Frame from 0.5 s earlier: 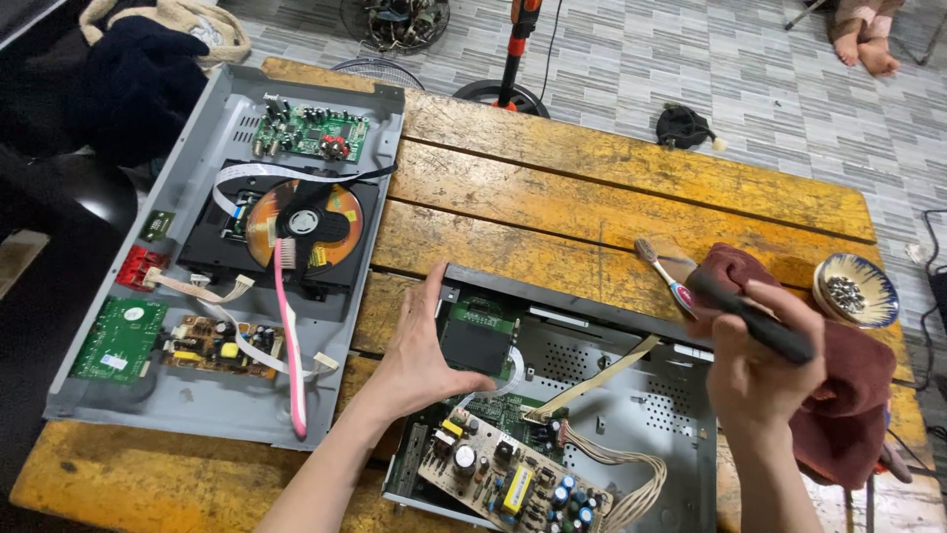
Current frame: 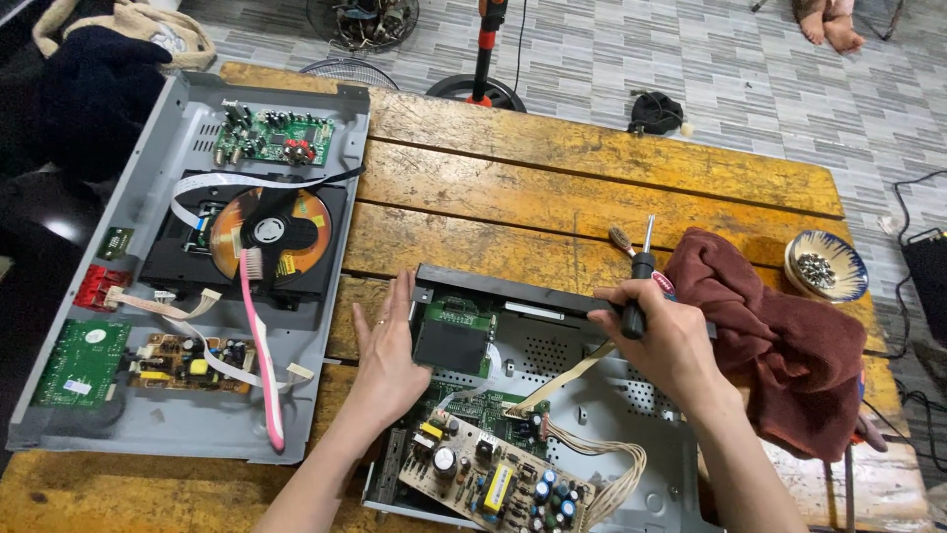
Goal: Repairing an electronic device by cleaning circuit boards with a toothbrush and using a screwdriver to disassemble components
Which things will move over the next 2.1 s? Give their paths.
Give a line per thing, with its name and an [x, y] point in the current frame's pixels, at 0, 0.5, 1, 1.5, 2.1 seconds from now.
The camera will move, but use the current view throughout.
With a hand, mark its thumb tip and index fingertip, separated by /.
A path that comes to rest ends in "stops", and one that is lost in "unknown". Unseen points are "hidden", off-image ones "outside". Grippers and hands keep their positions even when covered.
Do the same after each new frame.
black-handled screwdriver: [639, 278] [642, 277] [644, 276] [643, 279] [686, 288]
left hand: [418, 366]/[403, 273] [405, 357]/[409, 287] [406, 358]/[410, 286] [401, 363]/[409, 286] [398, 367]/[401, 328]
right hand: [595, 312]/[615, 294] [602, 312]/[624, 295] [595, 311]/[623, 294] [598, 313]/[622, 295] [626, 327]/[657, 309]

